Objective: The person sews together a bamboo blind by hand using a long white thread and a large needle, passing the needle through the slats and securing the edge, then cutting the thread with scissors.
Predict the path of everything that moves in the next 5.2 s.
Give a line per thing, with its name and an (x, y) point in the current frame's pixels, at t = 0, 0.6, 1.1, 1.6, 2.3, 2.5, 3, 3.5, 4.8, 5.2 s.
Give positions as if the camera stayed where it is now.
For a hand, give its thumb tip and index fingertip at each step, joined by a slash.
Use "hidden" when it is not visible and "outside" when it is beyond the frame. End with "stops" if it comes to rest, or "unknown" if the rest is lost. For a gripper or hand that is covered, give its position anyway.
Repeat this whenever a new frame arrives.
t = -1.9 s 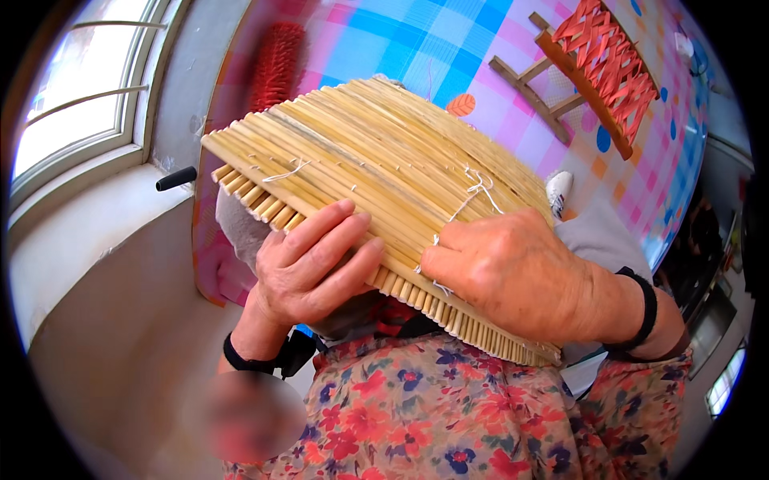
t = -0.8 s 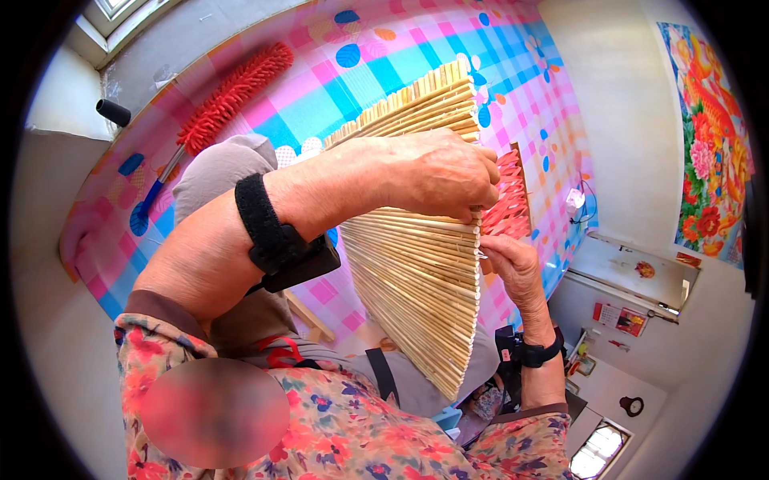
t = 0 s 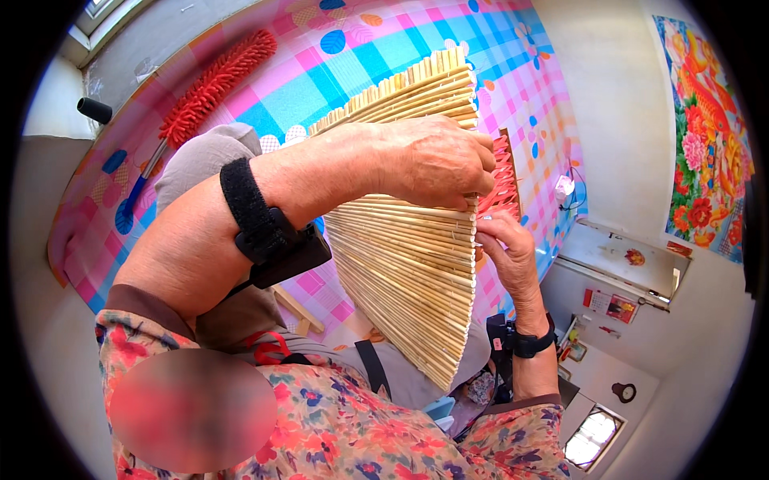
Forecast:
bamboo slat blind: (406, 230) (400, 221) (392, 218) (388, 216) (373, 219) (369, 220) (372, 219) (415, 230) (605, 287) (572, 306)
long white thread: hidden hidden hidden (429, 217) (428, 226) (423, 225) (420, 222) (432, 242) hidden hidden
large metal needle: hidden hidden hidden (402, 257) (399, 266) (395, 267) (393, 267) (437, 267) hidden hidden
left hand: (461, 204)/(483, 198) (422, 229)/(477, 202) (383, 241)/(413, 221) (351, 219)/(380, 220) unknown
right hand: (476, 234)/(472, 224) (464, 242)/(458, 231) (439, 258)/(423, 250) (438, 271)/(413, 267) (423, 283)/(404, 275) (425, 281)/(397, 280) (424, 278)/(403, 276) (446, 279)/(434, 276) (539, 301)/(540, 291) (534, 312)/(533, 302)

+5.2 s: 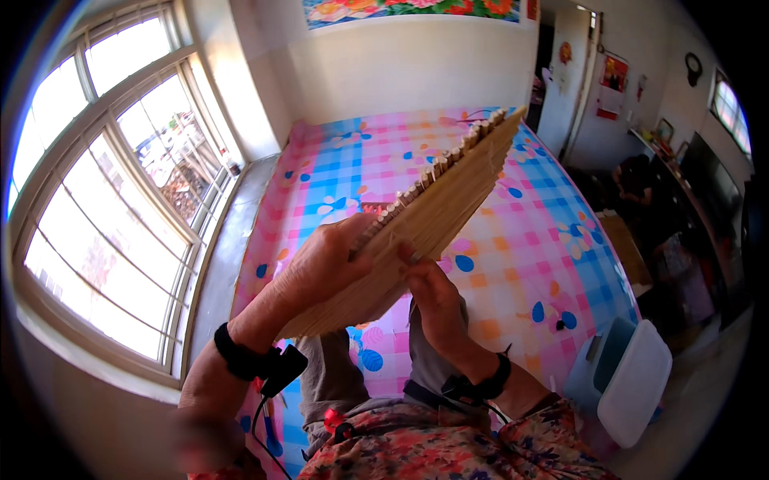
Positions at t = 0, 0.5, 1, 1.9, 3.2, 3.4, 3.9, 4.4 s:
bamboo slat blind: (402, 240) (406, 229) (389, 249) (384, 317) stops
long white thread: hidden (423, 314) (406, 242) hidden hidden hidden hidden hidden
left hand: (364, 259)/(374, 226) (378, 230)/(391, 208) (365, 244)/(381, 222) (377, 399)/(394, 381) (370, 391)/(373, 379) (364, 397)/(367, 386) (360, 402)/(365, 386) (366, 403)/(372, 388)
right hand: (409, 281)/(401, 277) (419, 253)/(411, 250) (413, 233)/(412, 227) (434, 394)/(420, 368) (427, 397)/(419, 378) (432, 399)/(423, 375) (438, 394)/(424, 384) (431, 396)/(423, 380)

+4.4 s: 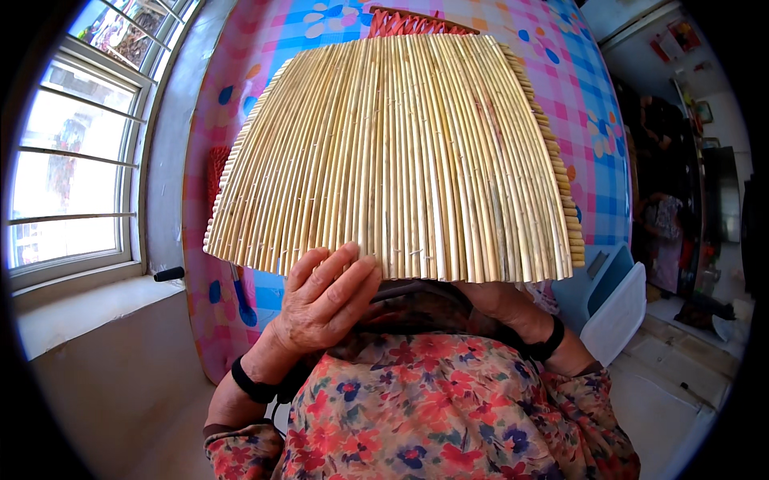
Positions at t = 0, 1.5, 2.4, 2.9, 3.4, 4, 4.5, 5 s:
bamboo slat blind: (396, 156) (400, 147) (402, 81) outside (380, 69) (363, 73) (377, 75) (382, 80)
long white thread: hidden hidden (392, 161) (426, 52) (300, 108) (288, 144) (297, 151) (308, 155)
large metal needle: hidden hidden hidden (438, 13) (301, 96) (272, 124) (294, 128) (303, 133)
left hand: (364, 292)/(377, 273) (384, 281)/(409, 259) (361, 175)/(382, 134) outside (270, 151)/(247, 93) (254, 172)/(229, 118) (271, 180)/(242, 122) (279, 184)/(249, 125)
right hand: (445, 281)/(434, 254) (424, 266)/(410, 253) (410, 165)/(401, 162) (472, 49)/(461, 21) (337, 105)/(315, 77) (320, 139)/(293, 113) (339, 150)/(308, 118) (350, 159)/(317, 128)

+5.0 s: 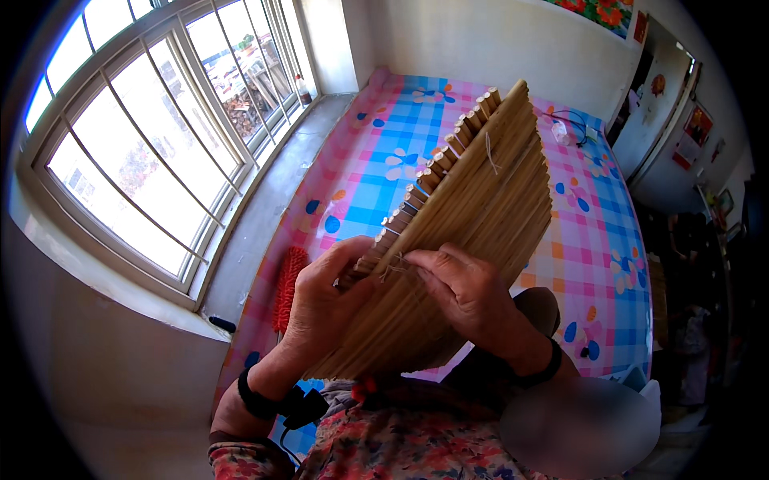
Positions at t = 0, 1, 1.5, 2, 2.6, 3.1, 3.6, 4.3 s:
bamboo slat blind: (445, 238) (496, 274) (524, 305) (518, 311) (512, 319) (505, 319) (488, 346) (486, 348)
long white thread: (402, 269) (488, 345) (513, 337) (506, 335) (506, 342) hidden hidden hidden
large metal needle: (402, 257) (492, 311) (525, 331) (518, 332) (510, 341) hidden hidden hidden
left hand: (377, 282)/(370, 244) (453, 307)/(461, 276) (493, 338)/(512, 308) (491, 336)/(507, 310) (489, 343)/(505, 318) (485, 353)/(502, 324) (435, 409)/(468, 383) (440, 403)/(468, 384)
right hand: (422, 276)/(411, 256) (498, 308)/(492, 291) (537, 350)/(536, 336) (533, 351)/(529, 340) (523, 355)/(519, 345) (511, 353)/(507, 341) (507, 405)/(503, 403) (513, 405)/(512, 397)

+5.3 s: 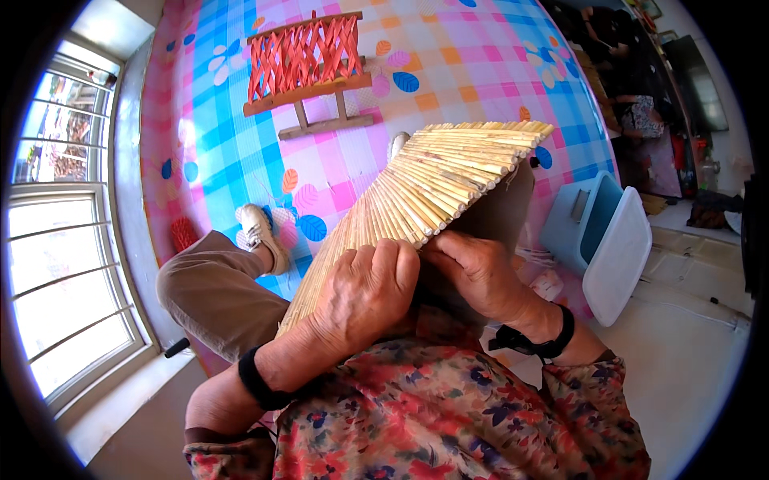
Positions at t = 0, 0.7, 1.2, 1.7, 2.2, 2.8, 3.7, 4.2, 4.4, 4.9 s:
bamboo slat blind: (402, 204) (410, 175) (413, 166) (359, 160) (330, 121) (191, 188) (192, 190) (192, 185) (192, 179) (187, 179)
long white thread: hidden (462, 260) (403, 220) (457, 263) (293, 183) (194, 263) (386, 99) (167, 209) (154, 221) (158, 225)
large metal needle: hidden (481, 189) (460, 197) (441, 205) (312, 169) (186, 227) hidden hidden (158, 228) (154, 227)
left hand: (396, 272)/(399, 256) (374, 240)/(373, 231) (383, 223)/(378, 220) (331, 200)/(328, 194) (253, 203)/(221, 176) (164, 257)/(148, 254) (164, 240)/(156, 239) (165, 242)/(158, 248) (168, 245)/(161, 247) (162, 244)/(163, 255)
right hand: (428, 256)/(427, 243) (460, 219)/(461, 206) (422, 220)/(419, 213) (463, 222)/(459, 216) (347, 196)/(335, 175) (201, 219)/(188, 213) (618, 9)/(609, 1) (208, 165)/(194, 159) (181, 228)/(165, 222) (180, 227)/(160, 220)

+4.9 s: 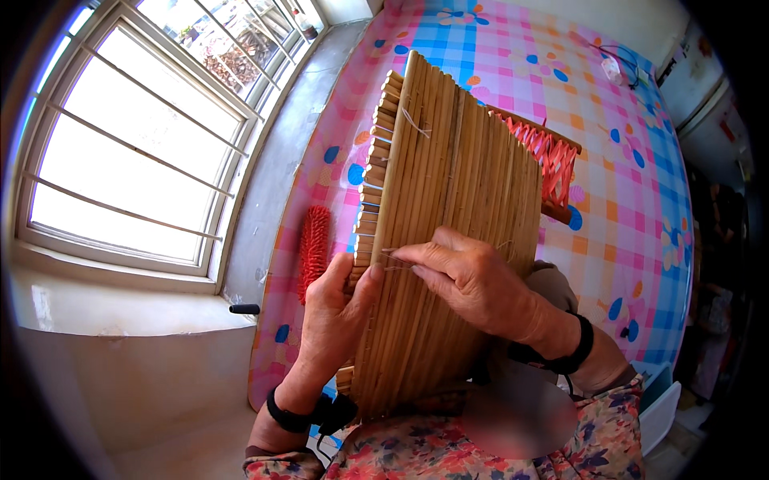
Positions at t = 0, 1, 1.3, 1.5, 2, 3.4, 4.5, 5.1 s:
bamboo slat blind: (442, 234) (444, 232) (444, 232) (443, 230) (443, 231) (458, 242) (452, 231) (449, 236)
long white thread: (394, 254) (394, 252) (394, 251) (396, 250) (396, 252) (417, 258) (401, 236) (416, 232)
large metal needle: (388, 253) (395, 255) (397, 254) (399, 254) (397, 256) (427, 265) hidden hidden
left hand: (381, 270)/(367, 275) (384, 285)/(375, 267) (384, 285)/(376, 265) (388, 284)/(379, 266) (391, 287)/(382, 262) (397, 299)/(389, 268) (388, 297)/(380, 265) (388, 295)/(379, 262)
right hand: (420, 274)/(402, 254) (431, 269)/(407, 253) (432, 269)/(409, 254) (431, 270)/(410, 255) (431, 273)/(409, 256) (462, 284)/(442, 269) (421, 233)/(428, 228) (453, 252)/(449, 236)

